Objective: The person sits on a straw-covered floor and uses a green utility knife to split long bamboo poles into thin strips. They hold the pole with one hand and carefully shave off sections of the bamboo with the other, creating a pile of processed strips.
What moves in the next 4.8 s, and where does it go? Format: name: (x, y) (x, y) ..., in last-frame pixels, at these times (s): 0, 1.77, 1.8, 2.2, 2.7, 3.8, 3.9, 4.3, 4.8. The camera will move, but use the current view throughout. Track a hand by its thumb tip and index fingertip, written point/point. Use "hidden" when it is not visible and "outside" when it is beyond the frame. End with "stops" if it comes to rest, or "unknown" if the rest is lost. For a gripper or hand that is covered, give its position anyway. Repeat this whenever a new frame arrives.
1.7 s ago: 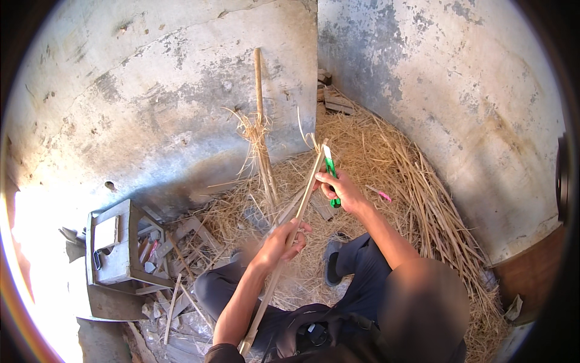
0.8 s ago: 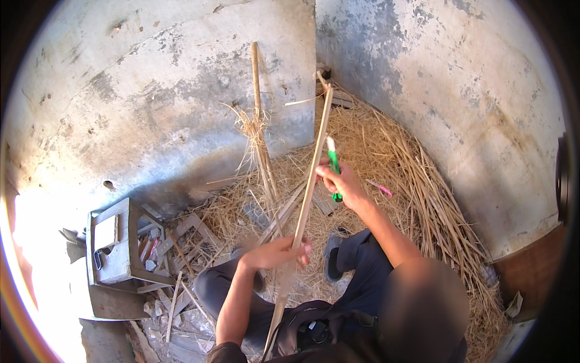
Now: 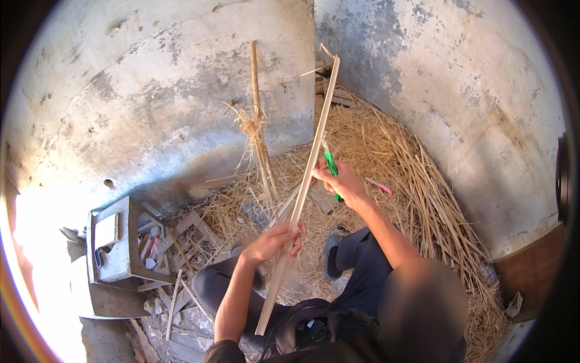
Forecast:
long flat bamboo strip: (304, 189) (285, 156) (285, 156) (286, 162) (292, 157) (293, 166) (293, 166) (305, 173) (316, 183)
green utility knife: (333, 170) (304, 199) (304, 199) (314, 180) (329, 171) (315, 183) (315, 181) (337, 156) (345, 160)
left hand: (297, 226)/(305, 232) (274, 204)/(287, 216) (274, 204)/(287, 216) (276, 207)/(288, 218) (283, 210)/(290, 220) (294, 215)/(297, 207) (294, 215)/(296, 205) (301, 225)/(303, 212) (309, 240)/(306, 237)
right hand: (315, 171)/(315, 167) (299, 206)/(299, 195) (299, 206)/(299, 195) (306, 186)/(309, 178) (321, 175)/(319, 170) (308, 188)/(307, 176) (308, 187)/(308, 175) (328, 158)/(329, 154) (326, 162)/(323, 161)

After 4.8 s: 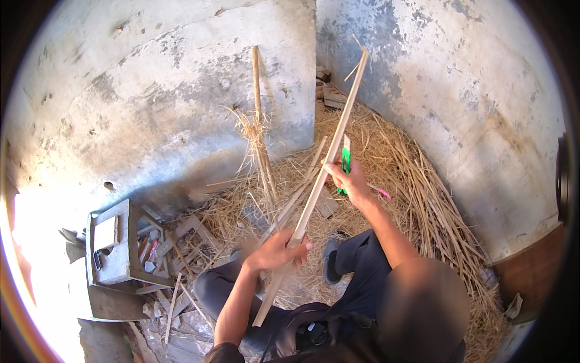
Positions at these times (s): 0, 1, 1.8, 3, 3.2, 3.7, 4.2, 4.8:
long flat bamboo strip: (317, 188) (292, 183) (297, 195) (293, 202) (295, 199) (291, 201) (290, 203) (311, 218)
green utility knife: (345, 165) (309, 193) (332, 164) (319, 178) (318, 183) (317, 183) (319, 178) (369, 149)
left hand: (310, 244)/(307, 241) (292, 215)/(293, 218) (295, 221)/(296, 226) (287, 222)/(296, 222) (285, 224)/(295, 226) (291, 217)/(290, 233) (291, 218)/(291, 233) (310, 238)/(308, 247)
right hand: (326, 167)/(323, 166) (304, 198)/(306, 190) (323, 166)/(327, 162) (313, 181)/(315, 176) (310, 187)/(312, 179) (309, 188)/(311, 181) (312, 182)/(314, 176) (362, 143)/(361, 146)

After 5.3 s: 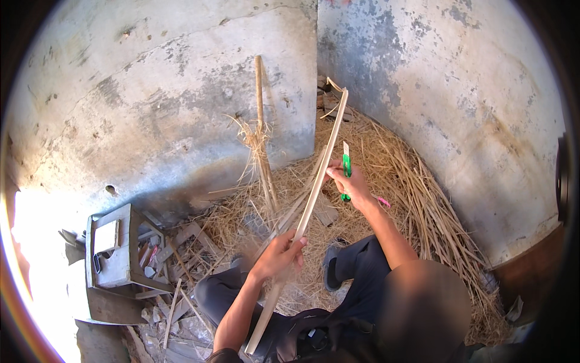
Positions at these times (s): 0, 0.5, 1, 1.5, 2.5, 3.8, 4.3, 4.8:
long flat bamboo strip: (304, 221) (293, 229) (281, 225) (280, 224) (283, 228) (286, 229) (302, 234) (301, 227)
green utility knife: (347, 171) (321, 184) (305, 205) (304, 203) (309, 199) (315, 188) (346, 156) (334, 175)
left hand: (306, 241)/(305, 243) (298, 231)/(300, 236) (283, 221)/(287, 233) (282, 221)/(286, 236) (290, 225)/(290, 234) (291, 227)/(290, 238) (304, 236)/(301, 245) (306, 236)/(306, 241)
right hand: (330, 169)/(327, 168) (315, 184)/(306, 185) (301, 210)/(301, 203) (299, 208)/(301, 200) (304, 204)/(305, 196) (310, 191)/(311, 184) (337, 157)/(337, 158) (321, 179)/(317, 179)

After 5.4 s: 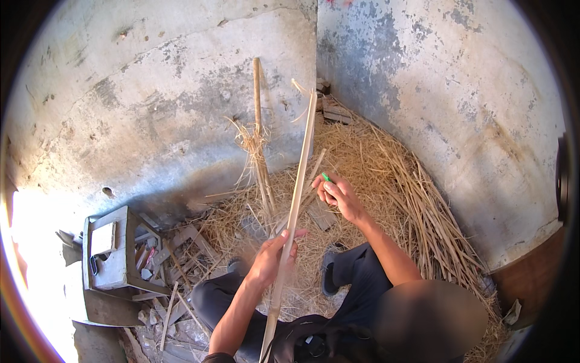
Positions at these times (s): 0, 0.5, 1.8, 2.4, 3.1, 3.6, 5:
long flat bamboo strip: (291, 230) (284, 230) (300, 242) (291, 241) (278, 242) (288, 249) (276, 252)
green utility knife: (329, 182) (310, 206) (343, 165) (323, 189) (302, 210) (332, 173) (301, 213)
left hand: (285, 232)/(303, 233) (287, 232)/(295, 231) (301, 247)/(306, 252) (294, 235)/(300, 235) (283, 230)/(290, 237) (292, 240)/(297, 248) (278, 227)/(282, 242)
right hand: (324, 184)/(316, 189) (305, 211)/(304, 203) (335, 168)/(334, 169) (310, 192)/(306, 191) (297, 216)/(301, 208) (325, 175)/(327, 176) (297, 218)/(298, 211)

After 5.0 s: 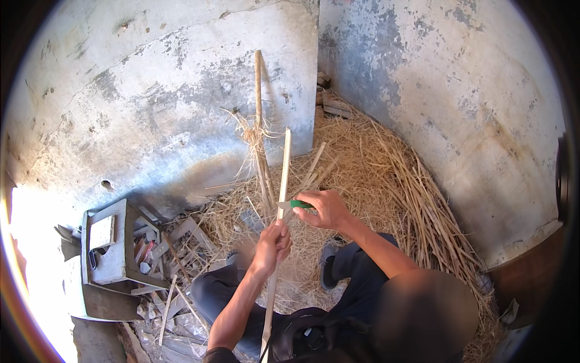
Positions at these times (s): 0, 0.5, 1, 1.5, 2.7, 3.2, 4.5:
long flat bamboo strip: (276, 243) (276, 246) (291, 253) (276, 246) (286, 253) (282, 253) (290, 267)
green utility knife: (302, 204) (304, 201) (347, 157) (312, 191) (332, 164) (332, 169) (367, 143)
left hand: (278, 219)/(283, 234) (280, 220)/(283, 234) (297, 231)/(298, 251) (287, 221)/(291, 228) (293, 228)/(296, 245) (290, 226)/(299, 232) (299, 240)/(301, 254)
right hand: (297, 210)/(299, 202) (299, 207)/(301, 199) (341, 153)/(341, 157) (306, 195)/(306, 187) (324, 165)/(329, 163) (323, 170)/(325, 166) (358, 144)/(358, 148)

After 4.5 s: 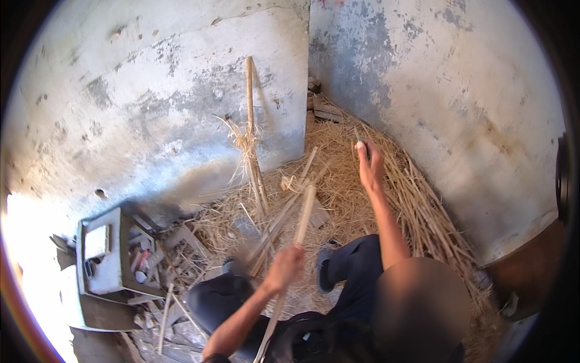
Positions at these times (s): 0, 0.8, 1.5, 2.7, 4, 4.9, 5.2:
long flat bamboo strip: (289, 270) (293, 262) (277, 254) (274, 258) (279, 256) (279, 257) (287, 260)
green utility knife: (363, 147) (327, 181) (304, 204) (296, 213) (300, 209) (305, 197) (326, 176)
left hand: (297, 244)/(299, 258) (301, 237)/(308, 245) (288, 233)/(292, 234) (283, 231)/(279, 236) (282, 229)/(287, 243) (283, 229)/(287, 245) (291, 235)/(293, 249)
right hand: (354, 148)/(354, 153) (313, 181)/(310, 187) (298, 209)/(298, 202) (290, 217)/(293, 210) (295, 217)/(296, 209) (300, 201)/(303, 195) (317, 174)/(320, 172)

